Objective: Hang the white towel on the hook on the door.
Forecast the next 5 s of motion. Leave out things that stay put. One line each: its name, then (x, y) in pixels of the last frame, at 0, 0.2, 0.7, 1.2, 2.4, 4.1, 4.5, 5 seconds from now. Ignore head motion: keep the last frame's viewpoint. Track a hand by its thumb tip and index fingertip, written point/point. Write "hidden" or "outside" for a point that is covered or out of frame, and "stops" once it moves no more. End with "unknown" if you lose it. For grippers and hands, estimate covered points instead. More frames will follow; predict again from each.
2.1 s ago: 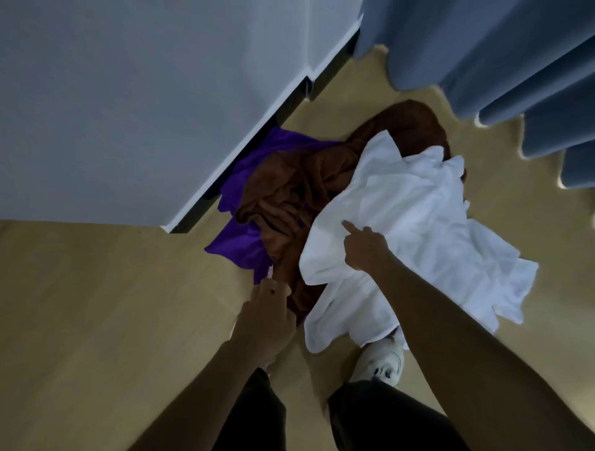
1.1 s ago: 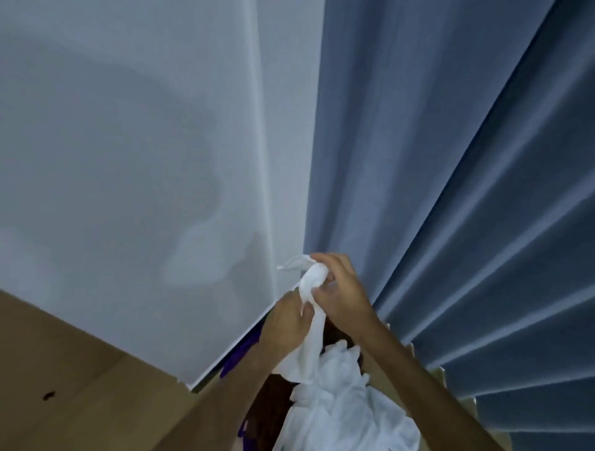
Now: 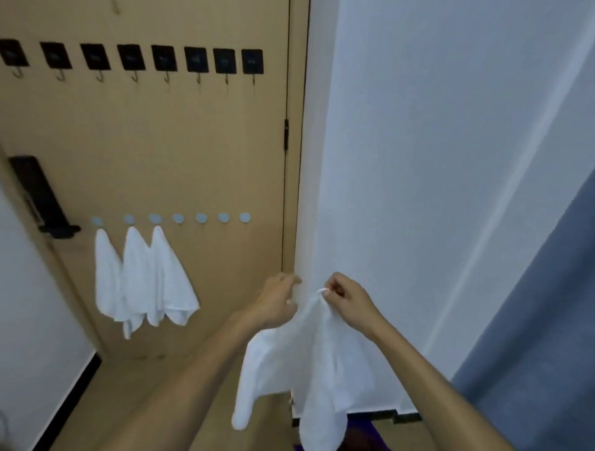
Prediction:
white towel: (311, 363) (264, 369) (177, 369) (130, 335) (188, 249) (166, 238) stops
left hand: (293, 298)/(297, 283) (267, 299)/(265, 302) (204, 311)/(193, 306) (139, 308)/(143, 312) (189, 238)/(182, 237) (177, 225)/(179, 228) (178, 233)/(182, 232) (178, 232)/(181, 233)
right hand: (323, 291)/(328, 297) (275, 285)/(277, 291) (212, 281)/(208, 285) (201, 279)/(198, 284) (201, 229)/(201, 233) (181, 231)/(184, 228) (182, 231)/(179, 233) (180, 226)/(179, 234)

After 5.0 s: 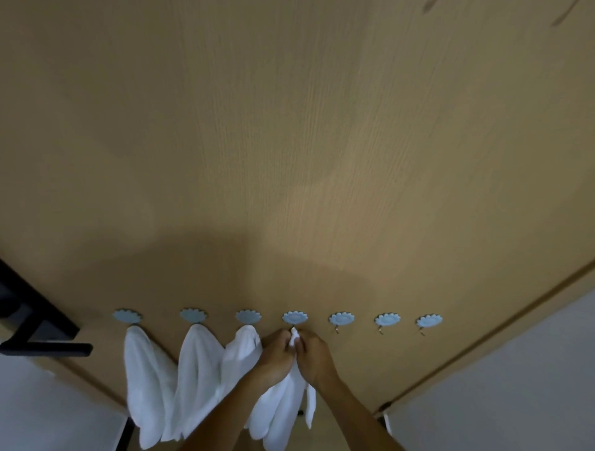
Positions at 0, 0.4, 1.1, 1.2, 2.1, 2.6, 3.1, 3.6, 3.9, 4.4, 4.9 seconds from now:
white towel: (284, 395) (286, 397) (288, 406) (293, 408) hidden hidden hidden hidden hidden hidden hidden
left hand: (292, 341)/(292, 335) (292, 347)/(293, 339) (288, 332)/(284, 346) (290, 356)/(280, 348) outside unknown
right hand: (297, 331)/(292, 345) (297, 336)/(292, 338) (302, 347)/(298, 343) (307, 352)/(306, 345) outside unknown

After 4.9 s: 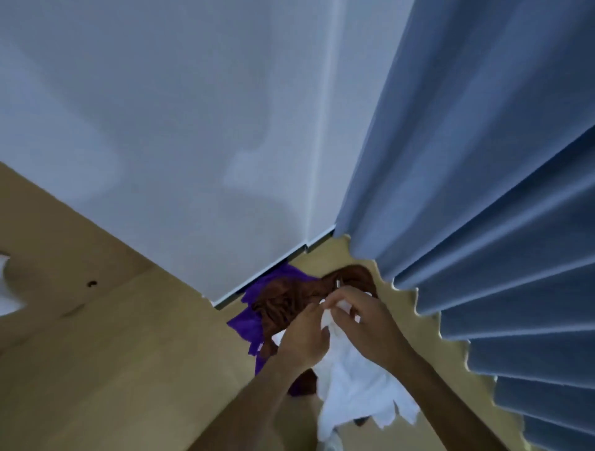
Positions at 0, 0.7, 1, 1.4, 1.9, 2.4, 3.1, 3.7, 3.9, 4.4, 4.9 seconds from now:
white towel: (342, 372) (265, 272) (124, 349) outside outside outside outside outside outside outside (31, 232)
left hand: (324, 320)/(326, 305) (175, 183)/(187, 217) unknown
right hand: (335, 308)/(324, 310) (246, 340)/(263, 300) outside unknown

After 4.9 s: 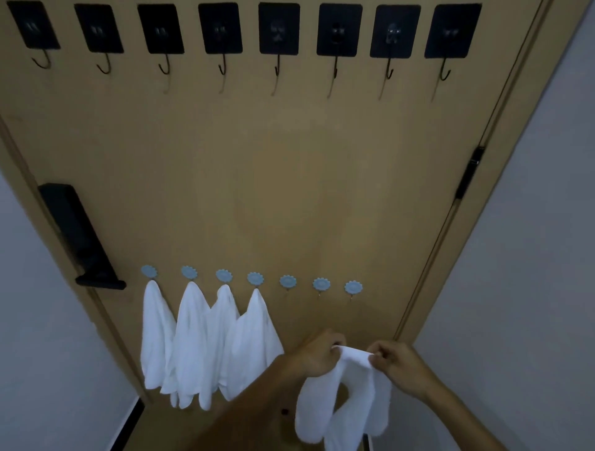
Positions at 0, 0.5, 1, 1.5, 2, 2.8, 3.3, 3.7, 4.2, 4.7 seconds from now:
white towel: (346, 395) (299, 354) (290, 361) (289, 371) (289, 369) (277, 368) stops
left hand: (340, 345)/(341, 351) (277, 292)/(282, 291) (276, 298)/(282, 287) (284, 302)/(287, 298) (285, 301)/(289, 302) (306, 330)/(307, 323) outside outside outside outside
right hand: (369, 356)/(364, 362) (306, 297)/(306, 295) (299, 301)/(294, 293) (288, 299)/(281, 300) (292, 300)/(287, 307) (322, 346)/(330, 340) outside outside unknown

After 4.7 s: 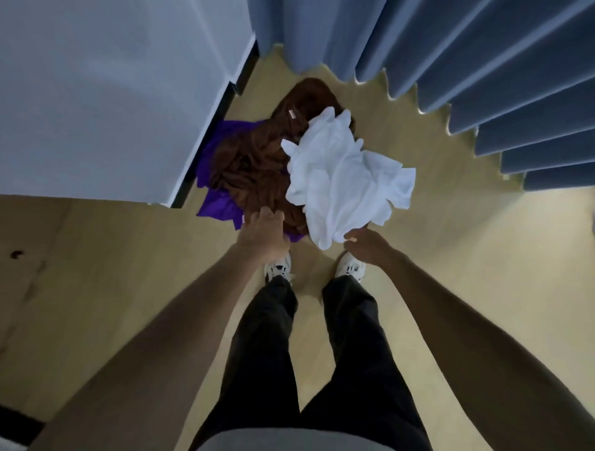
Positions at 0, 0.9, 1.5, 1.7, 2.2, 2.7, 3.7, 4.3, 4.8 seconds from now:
white towel: (330, 205) (325, 183) (454, 48) hidden hidden hidden hidden hidden hidden
left hand: (282, 234)/(280, 217) (319, 229)/(310, 214) unknown
right hand: (348, 243)/(346, 239) (316, 220)/(315, 229) (485, 71)/outside (303, 142)/outside unknown

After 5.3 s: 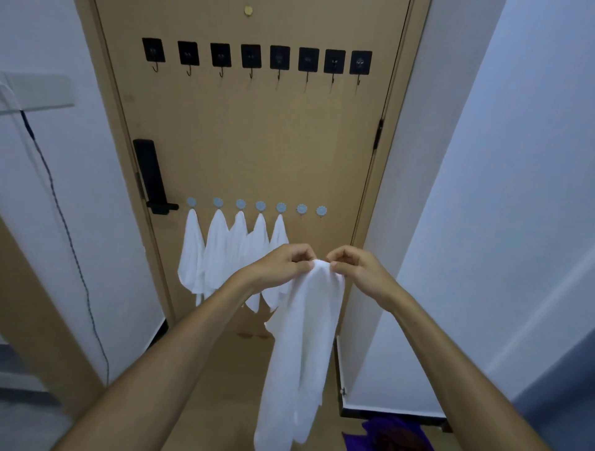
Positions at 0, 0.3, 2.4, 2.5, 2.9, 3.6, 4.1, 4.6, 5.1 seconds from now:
white towel: (300, 349) (284, 339) (297, 236) (298, 236) (297, 234) (299, 237) (284, 301) (284, 301) hidden
right hand: (330, 264)/(325, 263) (317, 260)/(311, 262) (304, 218)/(302, 218) (304, 219)/(302, 219) (305, 220)/(299, 218) (305, 229)/(307, 228) (347, 283)/(354, 285) outside outside

